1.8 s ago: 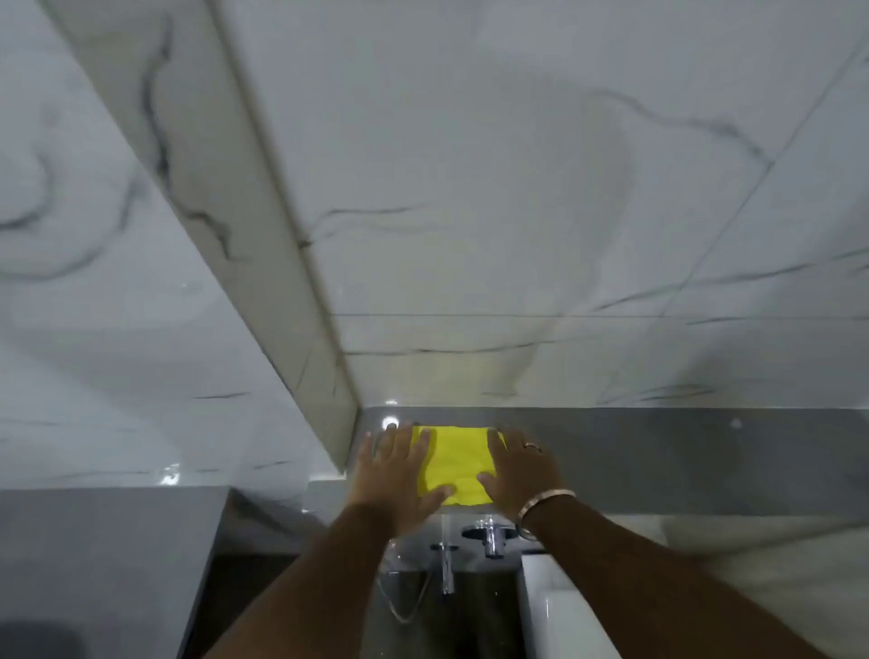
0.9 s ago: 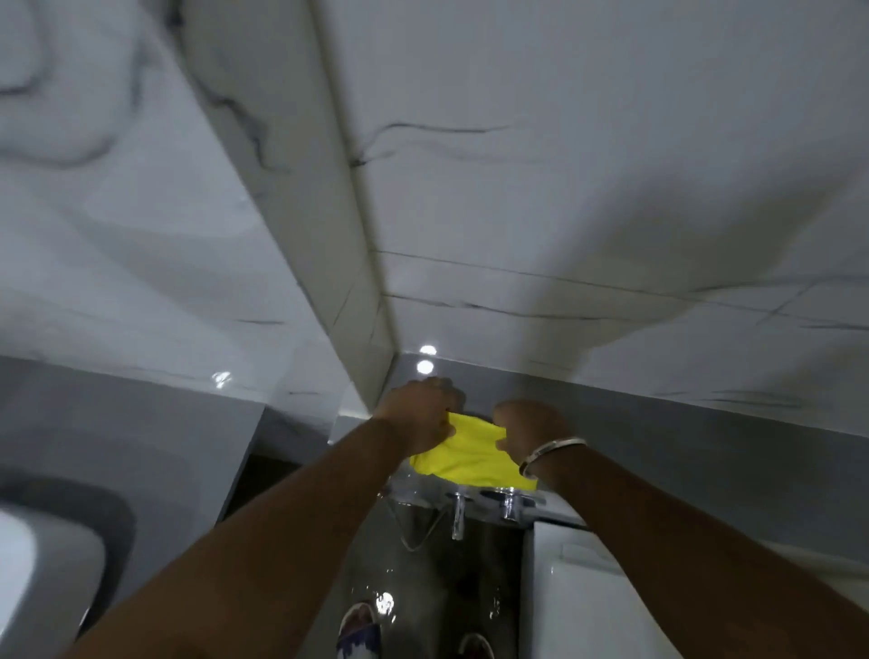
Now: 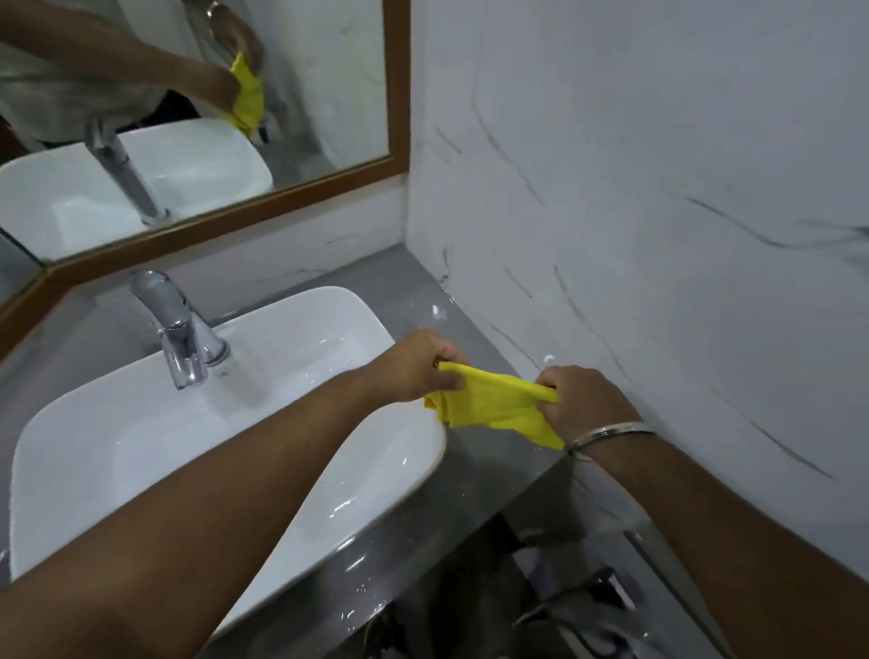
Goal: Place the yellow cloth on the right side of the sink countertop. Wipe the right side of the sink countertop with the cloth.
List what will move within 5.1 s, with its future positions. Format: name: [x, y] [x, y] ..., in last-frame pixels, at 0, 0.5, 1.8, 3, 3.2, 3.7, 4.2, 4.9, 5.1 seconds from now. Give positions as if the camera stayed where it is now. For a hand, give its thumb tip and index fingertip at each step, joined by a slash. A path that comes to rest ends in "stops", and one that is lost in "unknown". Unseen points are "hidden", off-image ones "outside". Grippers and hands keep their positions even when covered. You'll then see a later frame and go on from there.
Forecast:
yellow cloth: [494, 404] [472, 372] [426, 320] [485, 415] [471, 403] [469, 423] [448, 504] [493, 394] [465, 459]
left hand: [458, 386]/[459, 382] [449, 338]/[459, 328] [417, 355]/[383, 302] [420, 357]/[391, 311] [419, 355]/[395, 311] [415, 465]/[368, 421] stops
right hand: [541, 403]/[537, 395] [505, 376]/[508, 364] [417, 337]/[416, 312] [483, 444]/[473, 410] [461, 433]/[458, 401] [456, 464]/[448, 430] [448, 543]/[421, 504] [488, 414]/[490, 387] [441, 494]/[440, 456]

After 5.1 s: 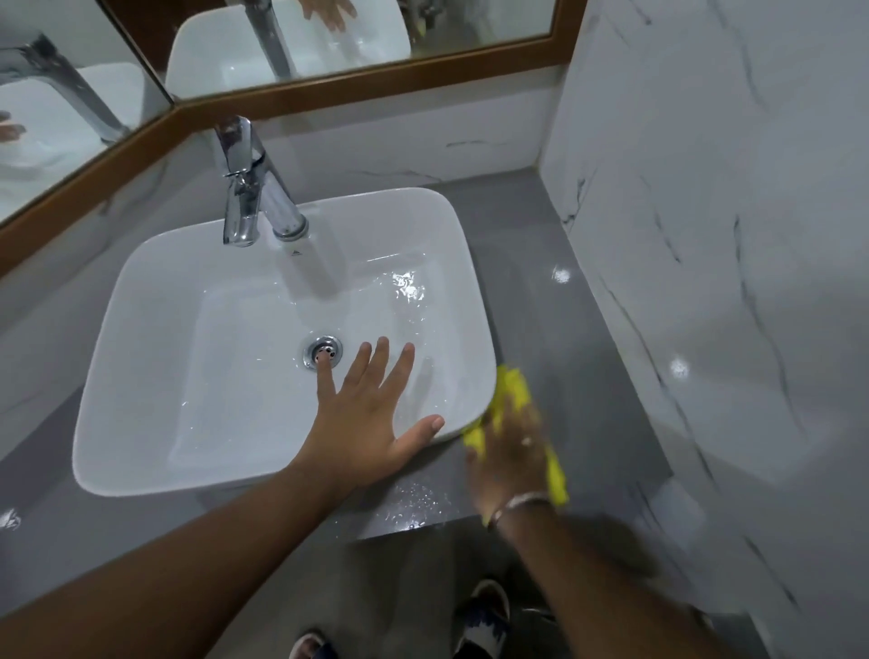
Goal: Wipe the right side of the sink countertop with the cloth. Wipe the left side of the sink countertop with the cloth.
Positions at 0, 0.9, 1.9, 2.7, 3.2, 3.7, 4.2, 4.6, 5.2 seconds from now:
yellow cloth: [513, 432] [432, 480] [350, 489] [145, 545] [189, 552] [90, 525] [125, 466] [125, 505] [60, 520]
left hand: [435, 413]/[409, 343] [144, 452]/[150, 380] [137, 451]/[142, 377] [7, 508]/outside [161, 595]/[169, 567] [81, 560]/[86, 525] [142, 474]/[132, 424] [146, 524]/[143, 468] [54, 528]/[59, 493]
right hand: [471, 458]/[487, 417] [410, 502]/[441, 462] [346, 513]/[353, 459] [43, 599]/[78, 525] [31, 491]/[47, 432] [24, 480]/[74, 440] [27, 474]/[78, 435] [40, 475]/[95, 437] [5, 489]/[88, 443]

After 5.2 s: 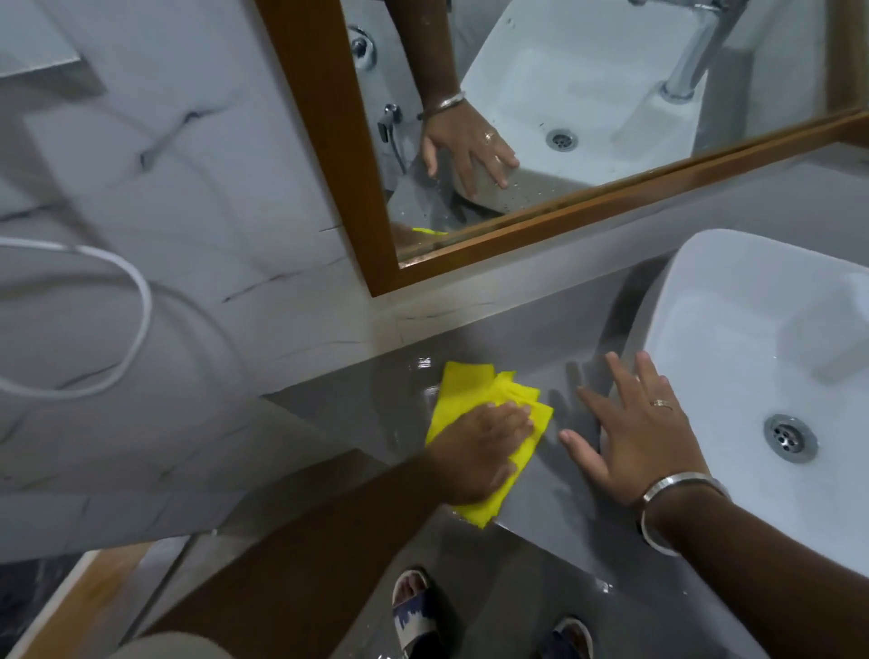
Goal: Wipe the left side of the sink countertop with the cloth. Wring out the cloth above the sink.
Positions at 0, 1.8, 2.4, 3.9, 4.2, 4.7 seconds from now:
yellow cloth: [483, 432] [548, 497] [463, 379] [862, 570] outside outside
left hand: [486, 440]/[481, 403] [515, 531]/[546, 519] [488, 398]/[490, 362] [764, 512]/[801, 493] outside outside
right hand: [563, 422]/[586, 402] [591, 411]/[588, 390] [592, 410]/[588, 387] [827, 619]/[830, 630] outside outside

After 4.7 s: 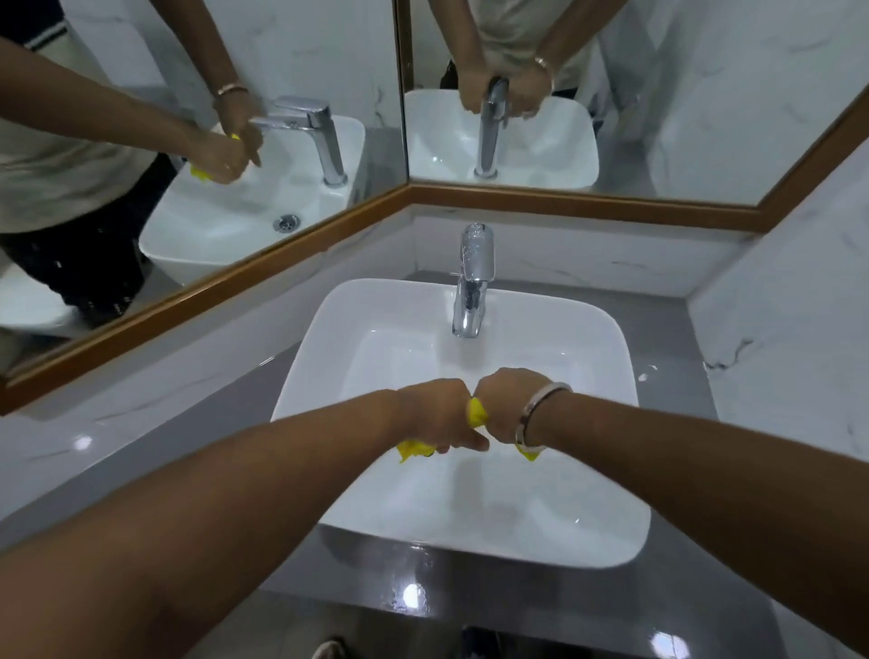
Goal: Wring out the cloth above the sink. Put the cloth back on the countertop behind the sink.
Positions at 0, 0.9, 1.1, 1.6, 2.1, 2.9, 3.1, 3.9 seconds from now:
yellow cloth: [474, 414] [456, 406] [455, 413] [461, 433] [460, 425] [468, 501] outside outside
left hand: [479, 443]/[452, 442] [423, 400]/[413, 397] [435, 420]/[421, 421] [465, 454]/[450, 458] [447, 443]/[446, 408] [425, 489]/[438, 462] outside/[553, 627] outside
right hand: [498, 419]/[499, 424] [439, 439]/[449, 443] [461, 430]/[481, 425] [474, 418]/[475, 406] [485, 401]/[483, 404] [528, 535]/[533, 484] outside outside

